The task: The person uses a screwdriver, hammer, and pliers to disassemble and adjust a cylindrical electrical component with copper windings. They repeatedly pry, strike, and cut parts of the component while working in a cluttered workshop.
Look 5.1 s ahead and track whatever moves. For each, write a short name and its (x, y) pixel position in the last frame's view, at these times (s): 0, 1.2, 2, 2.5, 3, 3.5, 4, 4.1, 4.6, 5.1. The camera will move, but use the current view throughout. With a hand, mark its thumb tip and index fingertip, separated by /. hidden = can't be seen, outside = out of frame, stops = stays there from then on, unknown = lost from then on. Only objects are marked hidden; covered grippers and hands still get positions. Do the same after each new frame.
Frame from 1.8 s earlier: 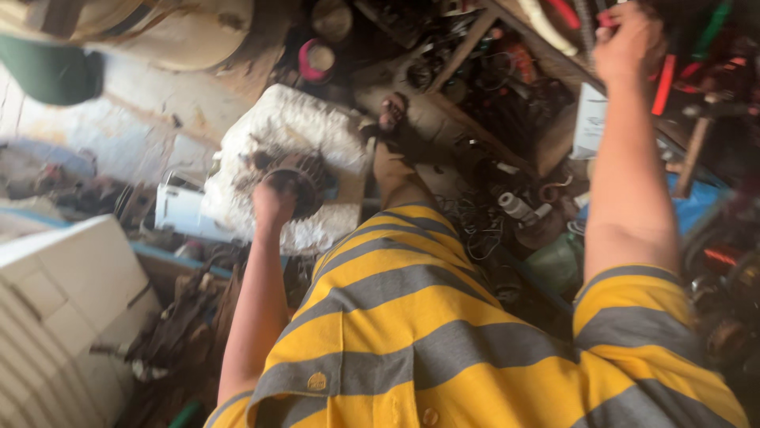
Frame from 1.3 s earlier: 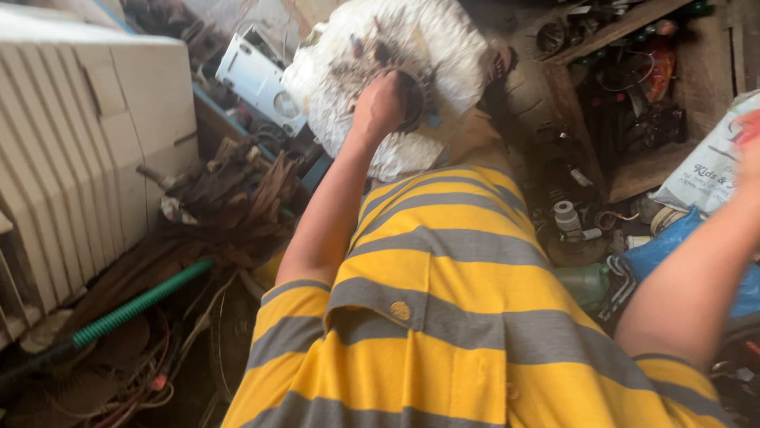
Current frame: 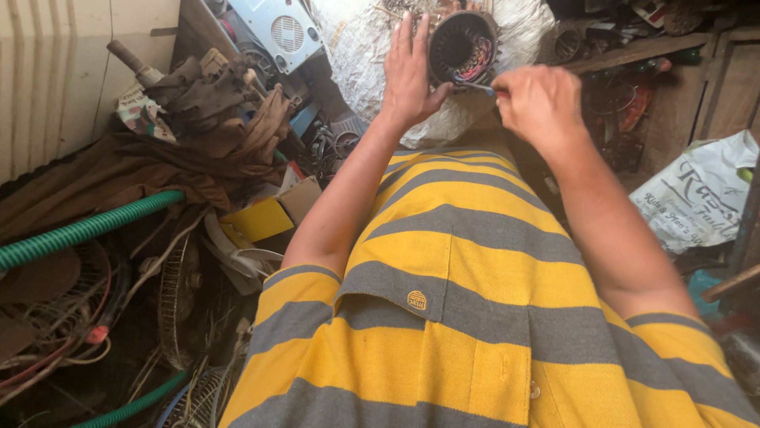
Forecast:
red-handled screwdriver: (494, 90) (512, 92) (501, 75) (494, 65) (501, 97) (491, 101) hidden hidden hidden (524, 58)
left hand: (449, 85)/(424, 12) (447, 101)/(409, 19) (456, 92)/(417, 11) (458, 94)/(418, 12) (450, 97)/(412, 15) (436, 101)/(398, 19) (441, 97)/(403, 13) (444, 96)/(406, 11) (454, 91)/outside (447, 91)/(399, 17)
right hand: (499, 95)/(496, 86) (511, 105)/(517, 90) (515, 43)/(526, 39) (491, 70)/(496, 62) (505, 111)/(504, 93) (497, 117)/(496, 101) (502, 68)/(504, 66) (492, 64)/(496, 61) (499, 66)/(501, 65) (534, 74)/(533, 60)

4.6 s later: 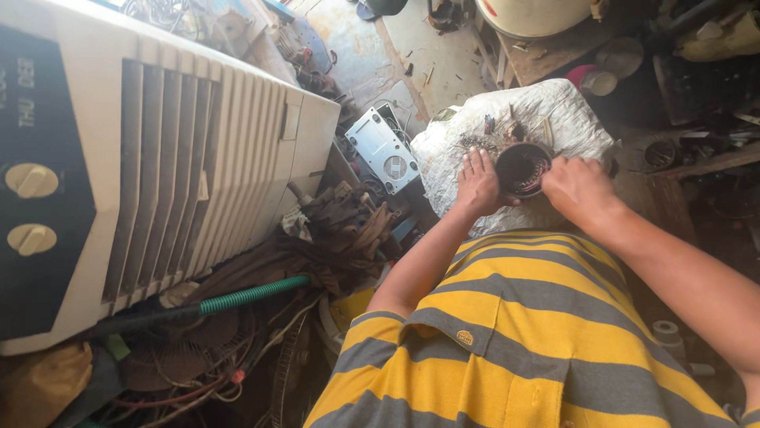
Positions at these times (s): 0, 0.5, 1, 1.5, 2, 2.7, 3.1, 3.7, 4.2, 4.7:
red-handled screwdriver: hidden (578, 176) (558, 177) (579, 183) (540, 153) (527, 151) (600, 153) (571, 156) (573, 152) (573, 149)
left hand: (522, 204)/(480, 144) (518, 204)/(474, 155) (538, 198)/(486, 146) (545, 193)/(483, 150) (545, 195)/(484, 158) (514, 173)/(490, 165) (494, 186)/(476, 177) (477, 206)/(469, 201) stops
right hand: (559, 184)/(562, 183) (592, 188)/(587, 177) (571, 191)/(570, 188) (591, 197)/(588, 186) (551, 171)/(549, 146) (526, 161)/(527, 144) (592, 162)/(600, 146) (583, 156)/(573, 151) (577, 156)/(572, 146) (580, 147)/(594, 140)

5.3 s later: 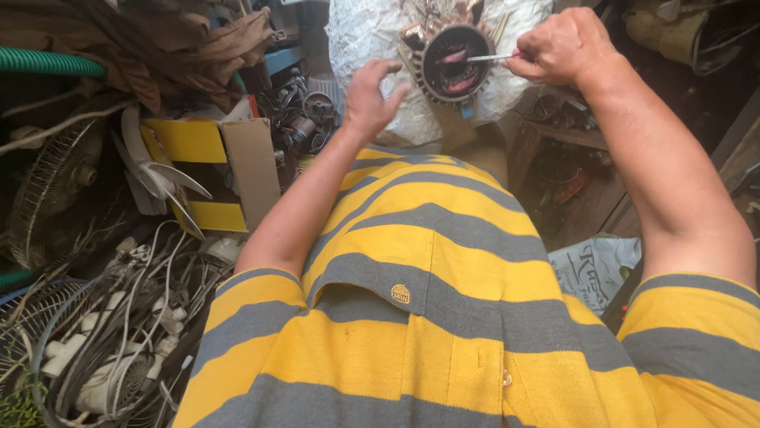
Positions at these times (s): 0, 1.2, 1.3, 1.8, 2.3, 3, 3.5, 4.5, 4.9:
cylindrical motor stator with copper windings: (456, 62) (458, 65) (456, 68) (461, 74) (448, 81) (452, 68) (444, 58) (433, 48) (427, 47)
red-handled screwdriver: (511, 56) (503, 68) (496, 67) (468, 117) (446, 110) (485, 121) (484, 90) (461, 94) (450, 87)
left hand: (414, 90)/(397, 61) (448, 110)/(413, 31) (448, 110)/(412, 33) (449, 116)/(418, 41) (417, 104)/(414, 51) (444, 83)/(444, 83) (425, 79)/(424, 79) (423, 95)/(436, 84) (416, 100)/(413, 95)
right hand: (506, 66)/(534, 66) (504, 74)/(521, 74) (492, 69)/(516, 68) (472, 140)/(473, 120) (441, 143)/(450, 113) (468, 107)/(480, 105) (467, 86)/(465, 91) (454, 76)/(451, 91) (423, 90)/(449, 84)

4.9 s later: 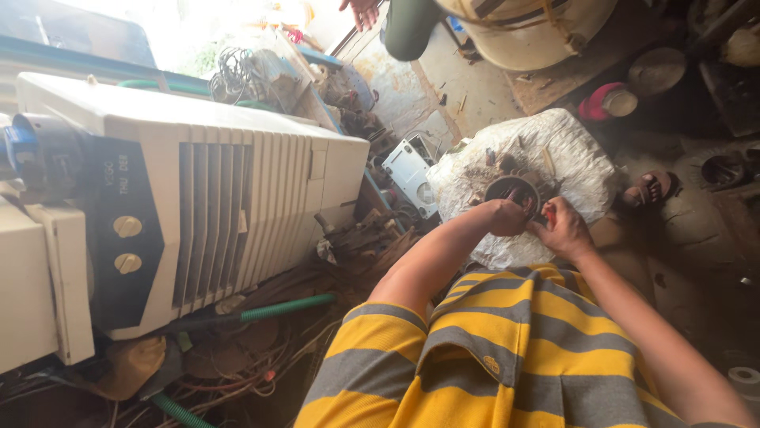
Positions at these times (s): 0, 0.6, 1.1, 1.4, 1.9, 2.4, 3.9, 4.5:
cylindrical motor stator with copper windings: (512, 197) (513, 198) (521, 202) (524, 202) (529, 200) (528, 203) (526, 185) (517, 183)
red-handled screwdriver: (549, 213) (547, 207) (580, 217) (636, 242) (564, 237) (554, 197) hidden hidden
left hand: (521, 236)/(520, 233) (503, 235)/(499, 234) (457, 164)/(456, 169) (495, 208)/(494, 203) (502, 212)/(501, 207) (506, 212)/(502, 205) (527, 203)/(508, 195) (537, 206)/(504, 197)
right hand: (524, 226)/(548, 211) (530, 219)/(547, 202) (549, 223)/(578, 214) (613, 246)/(621, 252) (567, 249)/(570, 239) (568, 199)/(568, 189) outside outside

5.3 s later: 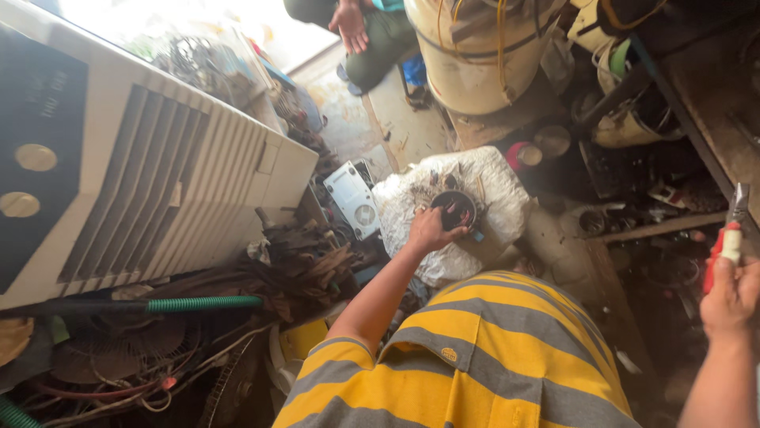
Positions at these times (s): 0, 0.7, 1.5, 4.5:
cylindrical motor stator with copper windings: (454, 212) (460, 222) (466, 224) (467, 225)
pliers with red and white handles: (728, 240) (476, 263) (482, 244) (492, 236)
left hand: (467, 232)/(439, 213) (435, 181)/(433, 183) (438, 186)/(437, 186) (445, 193)/(437, 202)
right hand: (714, 264)/(734, 235) (482, 289)/(469, 262) (493, 272)/(481, 260) (516, 261)/(514, 244)

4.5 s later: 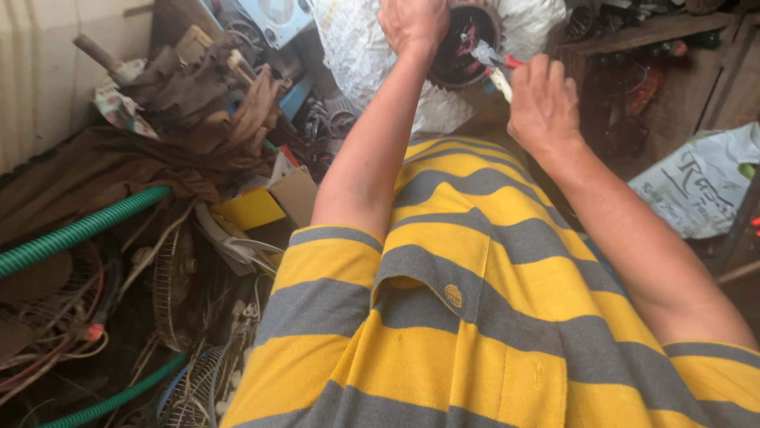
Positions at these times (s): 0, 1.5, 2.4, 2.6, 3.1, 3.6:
cylindrical motor stator with copper windings: (462, 43) (455, 50) (449, 48) (450, 46) (475, 39) (441, 40)
pliers with red and white handles: (499, 68) (525, 100) (514, 58) (518, 62) (508, 66) (569, 172)
left hand: outside outside (454, 66)/(442, 52) (451, 65)/(439, 54) (461, 57)/(468, 46) (439, 60)/(434, 46)
right hand: (523, 106)/(527, 84) (528, 131)/(533, 105) (547, 75)/(547, 76) (550, 73)/(546, 68) (533, 84)/(535, 81) (539, 202)/(564, 176)

